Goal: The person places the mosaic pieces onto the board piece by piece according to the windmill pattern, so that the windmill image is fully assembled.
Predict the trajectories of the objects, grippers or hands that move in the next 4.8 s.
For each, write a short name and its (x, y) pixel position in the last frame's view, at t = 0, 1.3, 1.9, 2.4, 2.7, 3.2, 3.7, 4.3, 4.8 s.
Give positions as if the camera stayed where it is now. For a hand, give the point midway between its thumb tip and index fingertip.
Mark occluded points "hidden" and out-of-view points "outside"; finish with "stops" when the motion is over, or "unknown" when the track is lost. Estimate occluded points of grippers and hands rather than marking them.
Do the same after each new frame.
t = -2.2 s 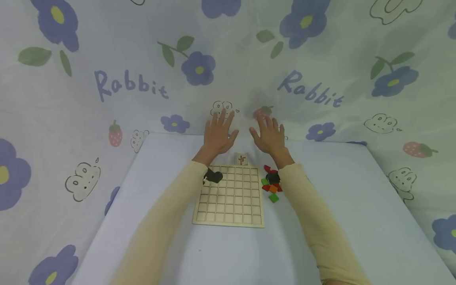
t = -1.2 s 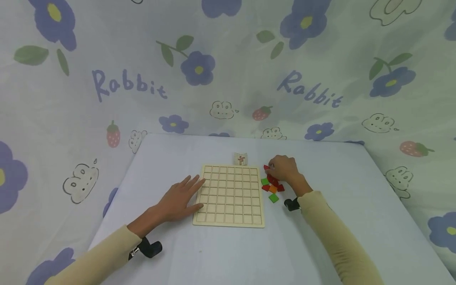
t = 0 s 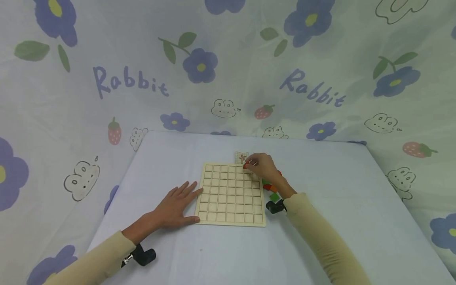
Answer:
red quarter-circle tile: (246, 165) (233, 177) stops
red quarter-circle tile: hidden (277, 173) (277, 173) (277, 173) (277, 173) (277, 173) (274, 171) (248, 172) (243, 175)
right hand: (242, 165) (231, 173) (251, 171) (268, 173) (273, 174) (274, 176) (269, 170) (246, 173) (239, 175)

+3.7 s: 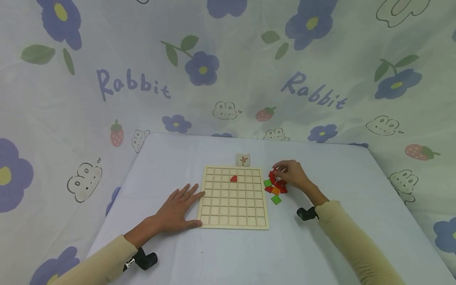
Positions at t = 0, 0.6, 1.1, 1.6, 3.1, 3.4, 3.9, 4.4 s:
red quarter-circle tile: (276, 173) (250, 174) (245, 177) (236, 181) (234, 185) stops
right hand: (271, 172) (247, 175) (240, 177) (232, 182) (229, 185) (244, 177) (269, 175) (266, 174)

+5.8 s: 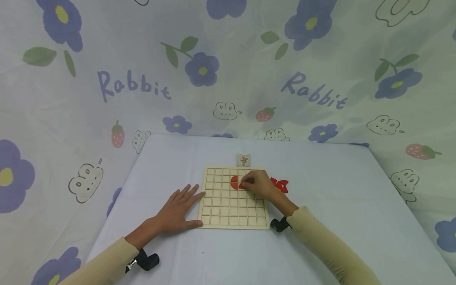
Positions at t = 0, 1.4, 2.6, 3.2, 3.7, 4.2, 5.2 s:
red quarter-circle tile: (274, 181) hidden (275, 183) (277, 184) (273, 180) (266, 177) (249, 186)
right hand: (237, 185) (252, 183) (269, 185) (273, 188) (269, 182) (261, 179) (244, 185)

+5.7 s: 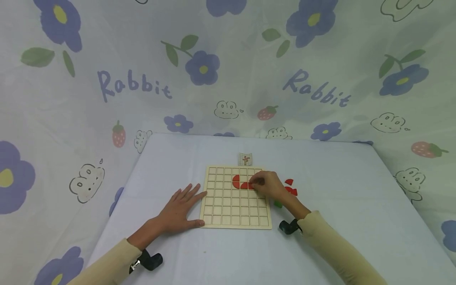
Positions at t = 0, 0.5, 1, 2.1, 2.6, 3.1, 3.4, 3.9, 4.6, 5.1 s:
red quarter-circle tile: (289, 182) (289, 182) hidden (288, 182) (273, 181) (253, 185) (245, 189) stops
right hand: (247, 185) (255, 184) (268, 183) (281, 186) (269, 184) (247, 186) (241, 188) (240, 195) stops

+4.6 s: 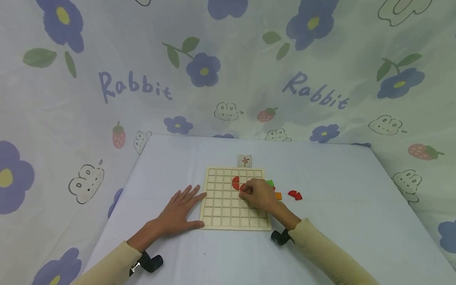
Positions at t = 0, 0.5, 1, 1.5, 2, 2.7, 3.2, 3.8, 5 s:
red quarter-circle tile: (292, 193) (292, 193) (292, 193) (292, 193) (292, 193) (292, 194) (290, 191) (267, 191) (244, 202)
right hand: (237, 196) (237, 198) (241, 197) (257, 198) (278, 195) (288, 198) (285, 194) (262, 196) (241, 205)

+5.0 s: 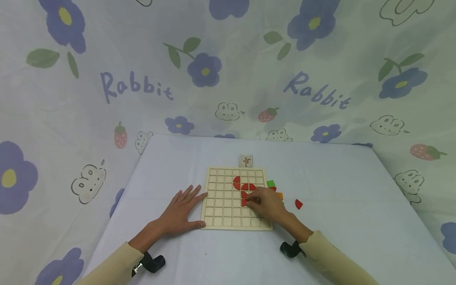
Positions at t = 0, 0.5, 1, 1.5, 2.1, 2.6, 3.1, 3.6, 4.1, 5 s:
red quarter-circle tile: (299, 204) (299, 204) (299, 204) (298, 204) (298, 203) (297, 204) (291, 195) (268, 181) (252, 177) (235, 192)
right hand: (242, 205) (242, 204) (253, 203) (275, 201) (295, 207) (293, 207) (287, 198) (265, 184) (247, 182) (231, 191)

